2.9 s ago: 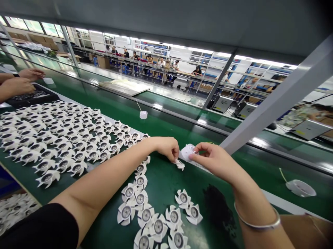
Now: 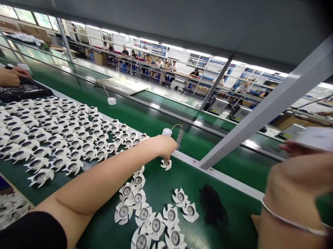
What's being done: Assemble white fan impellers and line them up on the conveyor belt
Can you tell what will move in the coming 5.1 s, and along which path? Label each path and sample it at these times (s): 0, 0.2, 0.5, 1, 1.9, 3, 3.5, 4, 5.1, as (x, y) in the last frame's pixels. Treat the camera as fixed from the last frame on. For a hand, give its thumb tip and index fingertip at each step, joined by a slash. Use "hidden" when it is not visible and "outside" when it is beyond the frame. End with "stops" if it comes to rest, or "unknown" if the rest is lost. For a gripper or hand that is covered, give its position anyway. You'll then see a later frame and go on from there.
white round fan housing with wire: hidden hidden (172, 159) (165, 162) (166, 163) (181, 147) (181, 139) stops
white round fan housing with wire: hidden hidden hidden hidden hidden (292, 190) (292, 190) hidden (254, 173)
white fan impeller: (139, 169) (139, 169) (139, 169) (139, 169) (139, 169) (139, 169) (139, 169) (139, 169) (155, 168)
left hand: (169, 163)/(172, 153) (172, 159)/(170, 148) (165, 153)/(161, 143) (165, 160)/(162, 150) (165, 159)/(159, 149) (142, 162)/(138, 164) (158, 165)/(154, 168) (143, 158)/(143, 160) (155, 163)/(153, 166)

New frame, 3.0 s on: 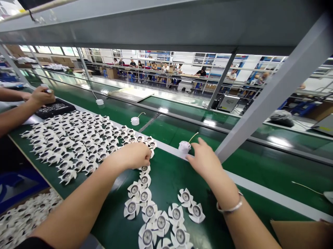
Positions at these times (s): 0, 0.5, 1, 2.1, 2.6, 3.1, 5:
white round fan housing with wire: (184, 147) (92, 109) stops
white round fan housing with wire: (329, 197) (329, 197) hidden (272, 173) (275, 158) (282, 123) (175, 141)
white fan impeller: (144, 168) (144, 168) (144, 168) (160, 168) (160, 167) (161, 175) hidden
white fan impeller: (144, 180) (144, 180) (144, 180) (144, 180) (144, 180) (144, 180) (156, 178)
left hand: (147, 162)/(143, 164) (162, 165)/(159, 168) (148, 158)/(148, 161) (160, 163)/(158, 166) (160, 167)/(155, 164) (165, 176)/(161, 165) (160, 175)/(161, 166)

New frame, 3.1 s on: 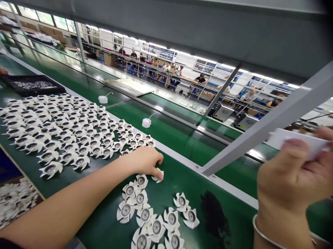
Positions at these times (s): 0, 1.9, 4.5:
white round fan housing with wire: (298, 144) (119, 111) (119, 111)
white fan impeller: (141, 181) (153, 180) (157, 183)
left hand: (163, 179)/(159, 166) (159, 177)/(159, 167) (165, 188)/(165, 176)
right hand: (268, 139)/(280, 128) (230, 144)/(278, 132) unknown

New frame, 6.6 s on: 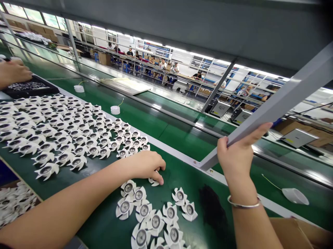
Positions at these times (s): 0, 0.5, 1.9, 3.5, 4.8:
white round fan housing with wire: (296, 196) (296, 196) (296, 196) hidden (162, 172)
white fan impeller: (155, 180) (155, 180) (155, 180) (163, 172) (162, 175)
left hand: (163, 184)/(163, 172) (163, 185)/(163, 172) (163, 185)/(164, 172) (166, 176)/(168, 165) (160, 167)/(164, 167)

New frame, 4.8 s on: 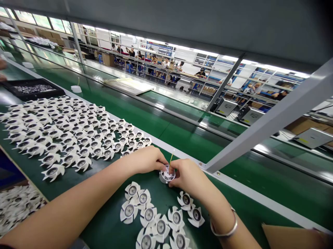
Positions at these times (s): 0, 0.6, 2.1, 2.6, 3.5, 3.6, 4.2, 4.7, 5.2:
white round fan housing with wire: (167, 174) (119, 103) stops
left hand: (164, 170)/(168, 169) (167, 161)/(164, 158) (165, 172)/(163, 168) (165, 172)/(164, 167) (165, 172)/(163, 168) (166, 173)/(163, 169) stops
right hand: (171, 186)/(171, 176) (211, 145)/(213, 141) (236, 139)/(282, 125) (235, 140)/(282, 124) (233, 142)/(281, 125) stops

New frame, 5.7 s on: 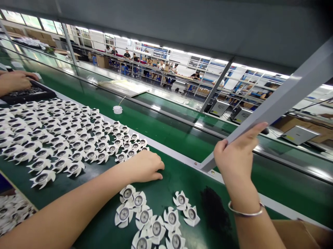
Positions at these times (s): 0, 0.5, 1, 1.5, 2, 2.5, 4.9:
left hand: (161, 176)/(159, 172) (161, 176)/(159, 173) (162, 177)/(160, 173) (161, 176)/(161, 172) (161, 177)/(161, 172) (162, 177)/(161, 172) (185, 223)/(179, 215)

